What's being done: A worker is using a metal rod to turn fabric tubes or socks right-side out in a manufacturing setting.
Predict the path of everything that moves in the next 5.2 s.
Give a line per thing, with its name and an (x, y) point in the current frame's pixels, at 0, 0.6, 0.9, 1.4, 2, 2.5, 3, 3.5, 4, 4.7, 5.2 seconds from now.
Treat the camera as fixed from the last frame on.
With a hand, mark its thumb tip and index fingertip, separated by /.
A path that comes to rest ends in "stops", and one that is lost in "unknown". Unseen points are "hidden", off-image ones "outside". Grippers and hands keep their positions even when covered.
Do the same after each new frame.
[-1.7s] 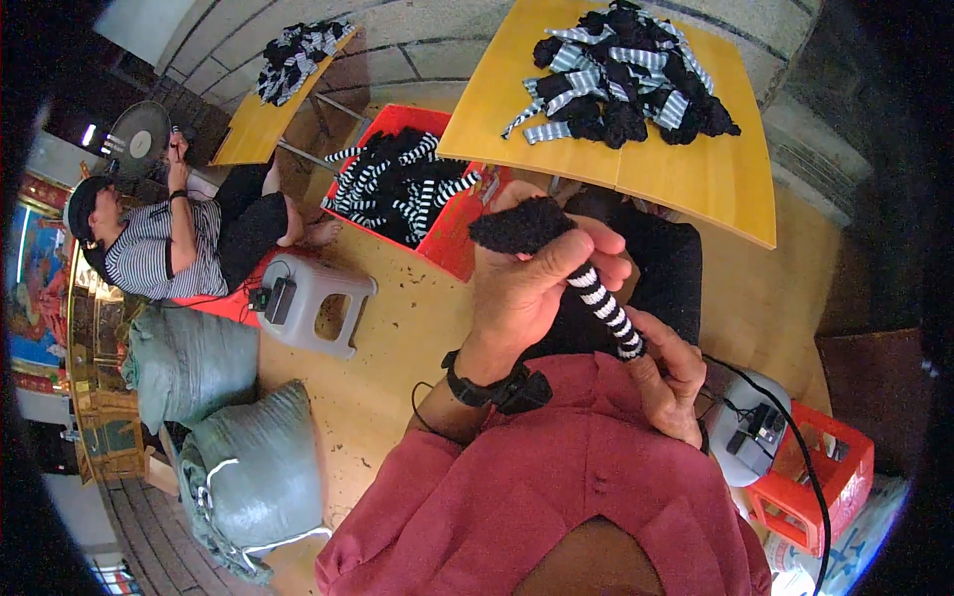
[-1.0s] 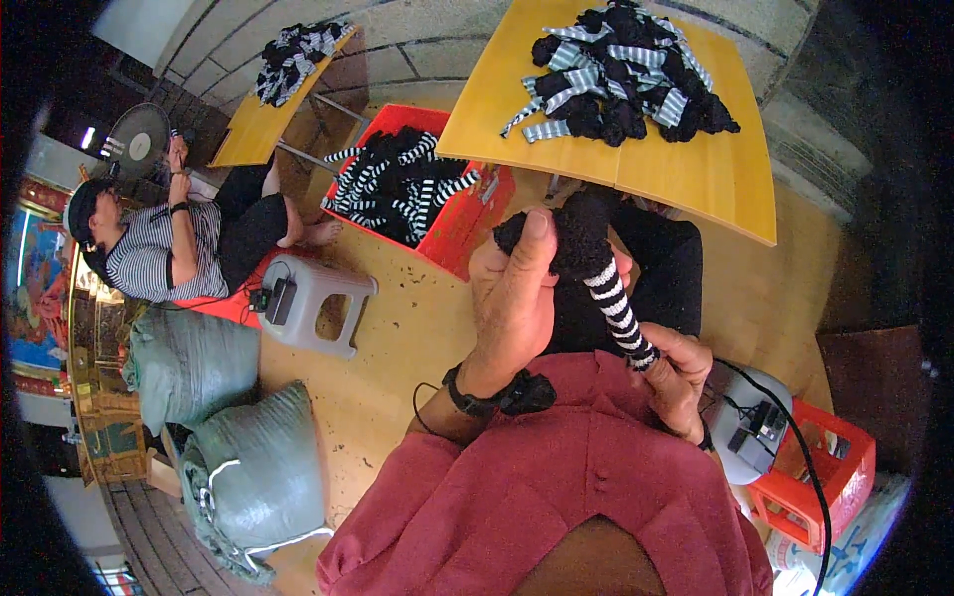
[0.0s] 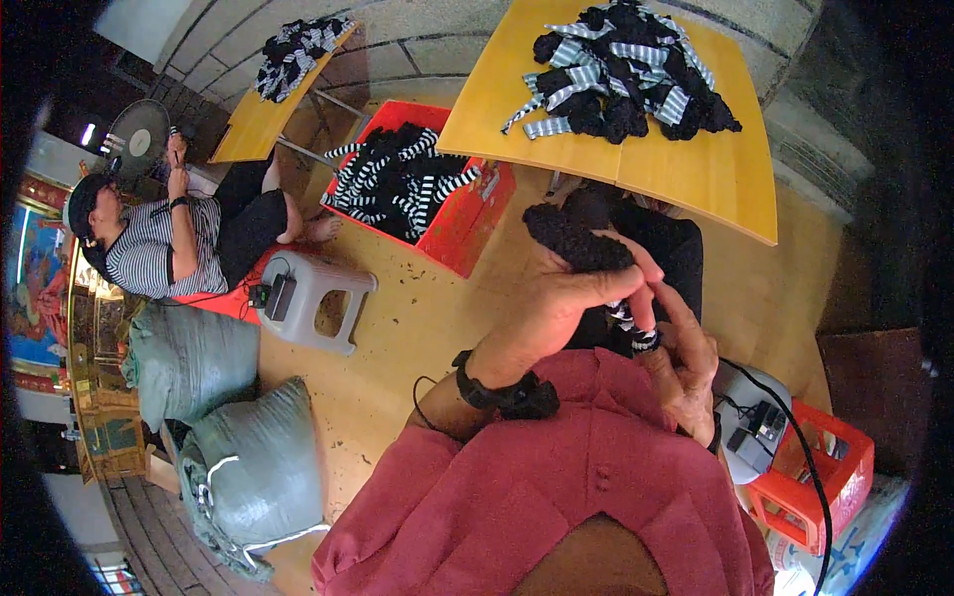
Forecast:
black-and-white striped fabric tube with black end: (608, 271) (597, 258) (578, 253) (580, 257) (602, 246) (586, 251) (586, 241) (567, 250) (584, 243) stops
left hand: (631, 270)/(643, 273) (630, 256)/(644, 249) (538, 199)/(565, 190) (554, 206)/(564, 191) (558, 237)/(539, 215) (551, 236)/(530, 207) (547, 240)/(515, 218) (539, 226)/(504, 211) (548, 247)/(511, 227) (537, 236)/(502, 225) (547, 257)/(504, 243)
right hand: (654, 351)/(657, 286) (646, 333)/(662, 269) (640, 343)/(650, 281) (637, 345)/(642, 287) (637, 344)/(645, 299) (633, 347)/(632, 307) (627, 350)/(631, 311) (628, 348)/(622, 311) (634, 343)/(636, 300) (644, 343)/(636, 310) (625, 351)/(628, 313)

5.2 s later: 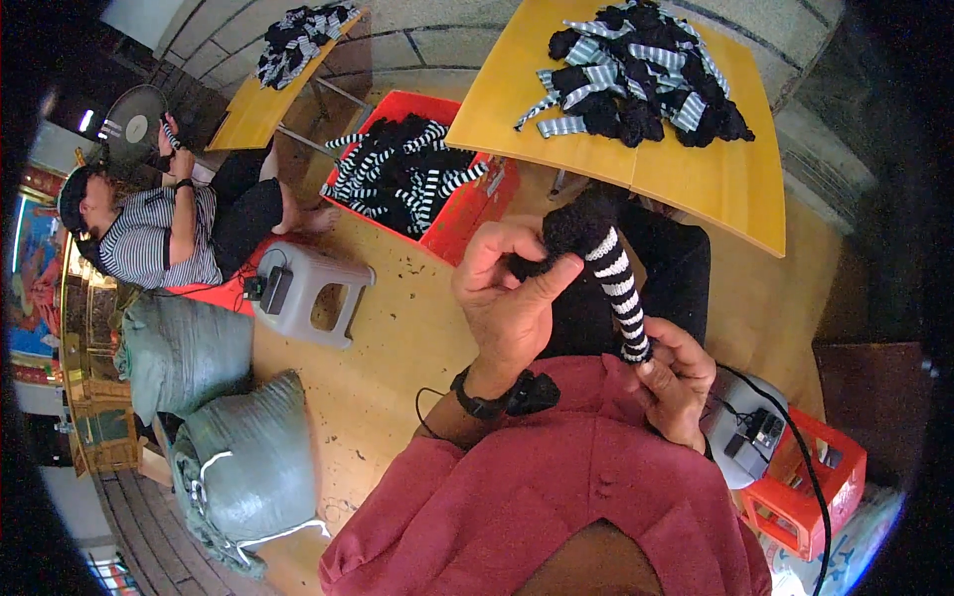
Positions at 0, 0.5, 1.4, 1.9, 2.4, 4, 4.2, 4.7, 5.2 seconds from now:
black-and-white striped fabric tube with black end: (605, 252) (588, 260) (587, 269) (604, 284) (633, 302) (634, 277) (647, 258) (624, 225) (618, 210)
left hand: (576, 268)/(533, 251) (562, 258)/(527, 214) (572, 266)/(544, 233) (585, 272)/(546, 250) (607, 304)/(566, 284) (615, 264)/(601, 240) (622, 265)/(621, 258) (616, 173)/(641, 191) (643, 192)/(652, 200)
right hand: (641, 363)/(645, 324) (646, 359)/(647, 324) (649, 360)/(646, 325) (651, 359)/(648, 333) (654, 370)/(649, 351) (650, 375)/(629, 327) (655, 340)/(662, 300) (642, 326)/(647, 287) (654, 311)/(667, 281)

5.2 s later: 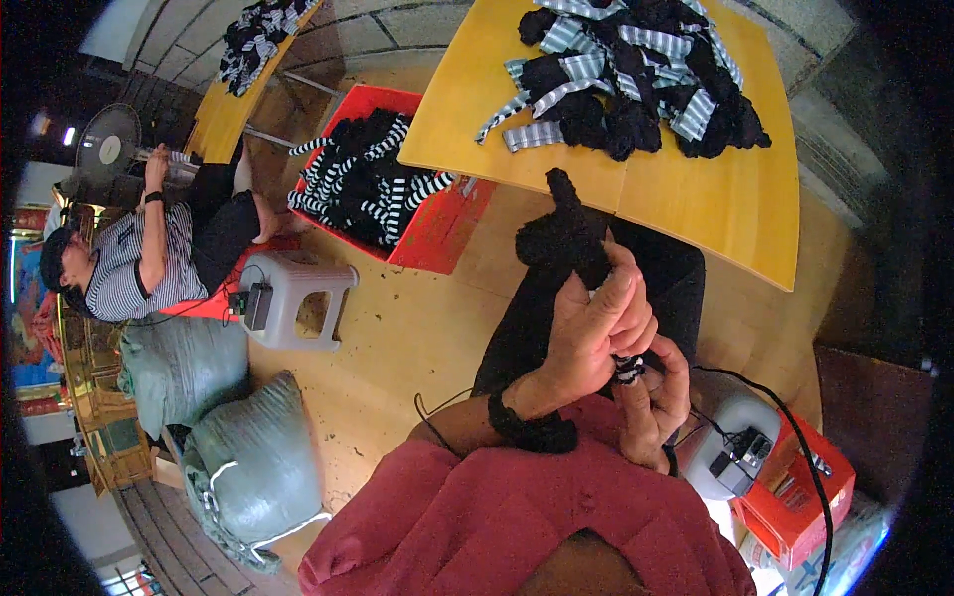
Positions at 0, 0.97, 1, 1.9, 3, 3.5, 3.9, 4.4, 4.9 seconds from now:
black-and-white striped fabric tube with black end: (592, 268) (612, 335) (616, 333) (617, 395) (613, 413) (576, 409) (592, 406) (571, 357) (573, 344)
left hand: (620, 269)/(632, 275) (570, 282)/(626, 268) (580, 286)/(632, 269) (607, 401)/(633, 393) (581, 453)/(627, 449) (451, 395)/(525, 359) (538, 408)/(601, 404) (558, 359)/(582, 330) (546, 326)/(569, 303)
right hand: (629, 378)/(649, 339) (639, 426)/(640, 379) (640, 424)/(646, 376) (654, 462)/(664, 402) (663, 455)/(645, 396) (657, 450)/(645, 408) (644, 451)/(634, 405) (649, 439)/(631, 402) (637, 436)/(632, 389)

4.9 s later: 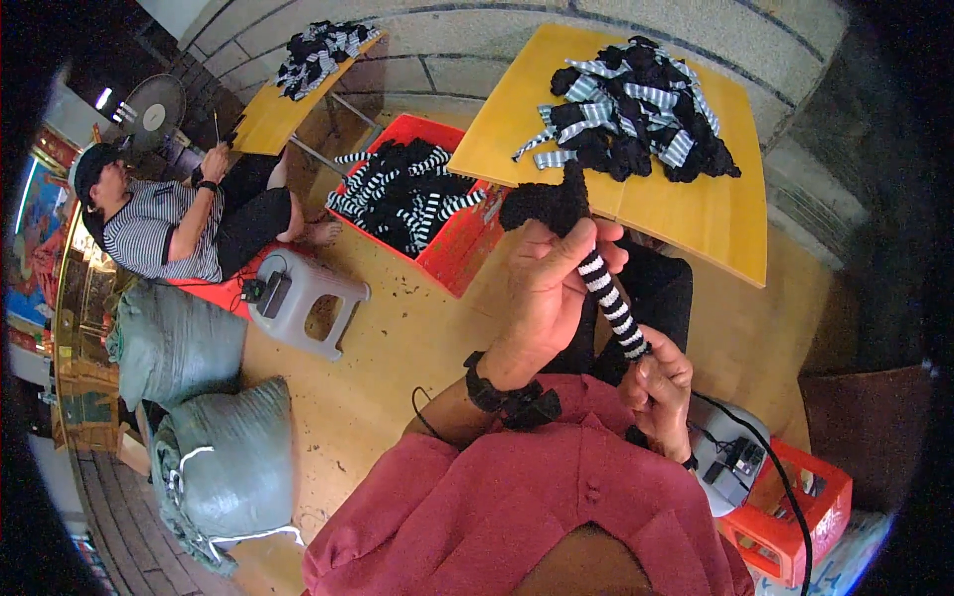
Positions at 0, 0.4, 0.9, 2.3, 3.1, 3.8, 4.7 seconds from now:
black-and-white striped fabric tube with black end: (590, 264) (604, 253) (606, 241) (548, 239) (435, 218) hidden hidden
grey striped inside-out fabric tube with black end: (547, 133) (547, 133) (547, 133) (547, 133) (547, 133) (548, 132) (635, 249)
left hand: (577, 222)/(590, 214) (570, 216)/(587, 206) (578, 215)/(595, 204) (537, 179)/(555, 190) (408, 198)/(409, 206) (528, 152)/(520, 148) (594, 213)/(602, 205)
right hand: (642, 365)/(634, 331) (641, 364)/(640, 329) (637, 349)/(632, 307) (710, 248)/(723, 232) (563, 276)/(563, 266) (569, 290)/(568, 282) (669, 273)/(674, 253)

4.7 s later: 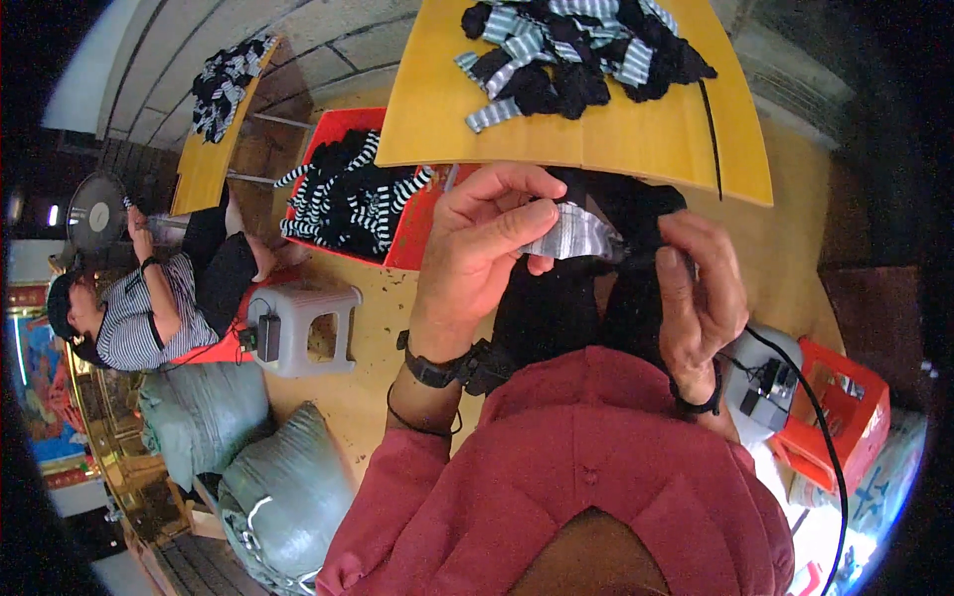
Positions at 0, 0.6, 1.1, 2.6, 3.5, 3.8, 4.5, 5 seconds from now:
grey striped inside-out fabric tube with black end: (608, 243) (630, 302) (618, 294) (554, 250) (604, 284) (611, 283) (623, 269) (653, 273)
left hand: (540, 208)/(550, 189) (567, 235)/(563, 204) (527, 226)/(517, 213) (494, 258)/(488, 253) (600, 301)/(600, 295) (608, 307)/(605, 300) (614, 302)/(605, 288) (613, 296)/(617, 271)
right hand: (661, 250)/(663, 226) (635, 284)/(612, 266) (618, 306)/(611, 275) (630, 244)/(618, 239) (617, 306)/(619, 292) (625, 309)/(626, 298) (623, 311)/(633, 301) (627, 315)/(634, 307)

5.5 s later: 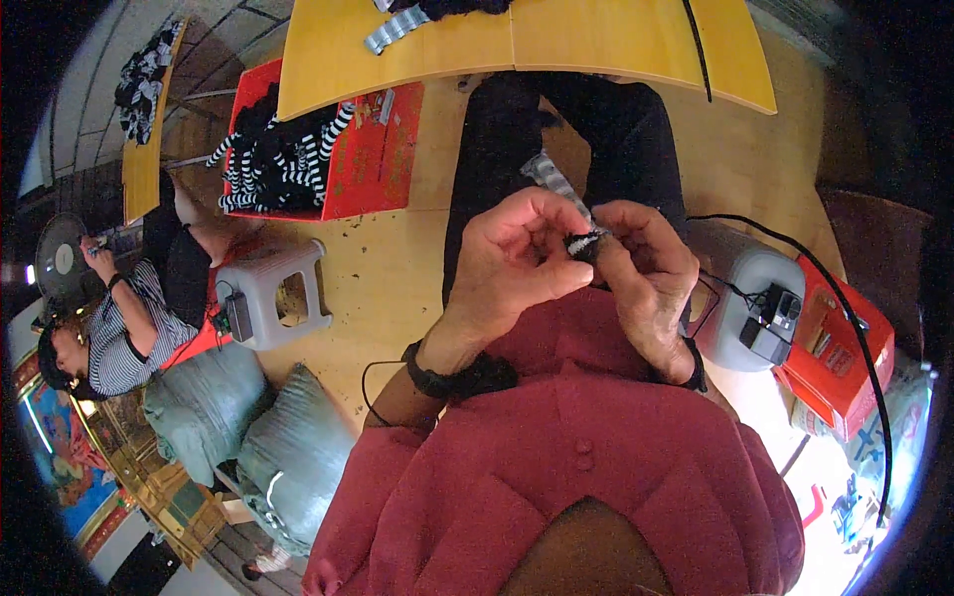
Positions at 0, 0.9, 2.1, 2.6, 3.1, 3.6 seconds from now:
grey striped inside-out fabric tube with black end: (546, 174) (590, 234) (517, 166) (599, 208) (587, 235) (620, 196)
left hand: (583, 261)/(572, 216) (577, 264)/(571, 211) (577, 232)/(564, 226) (573, 238)/(569, 214) (566, 257)/(559, 221) (563, 233)/(564, 212)
right hand: (603, 239)/(603, 223) (612, 250)/(617, 245) (611, 224)/(607, 196) (609, 252)/(598, 238) (603, 254)/(603, 248) (581, 280)/(587, 269)

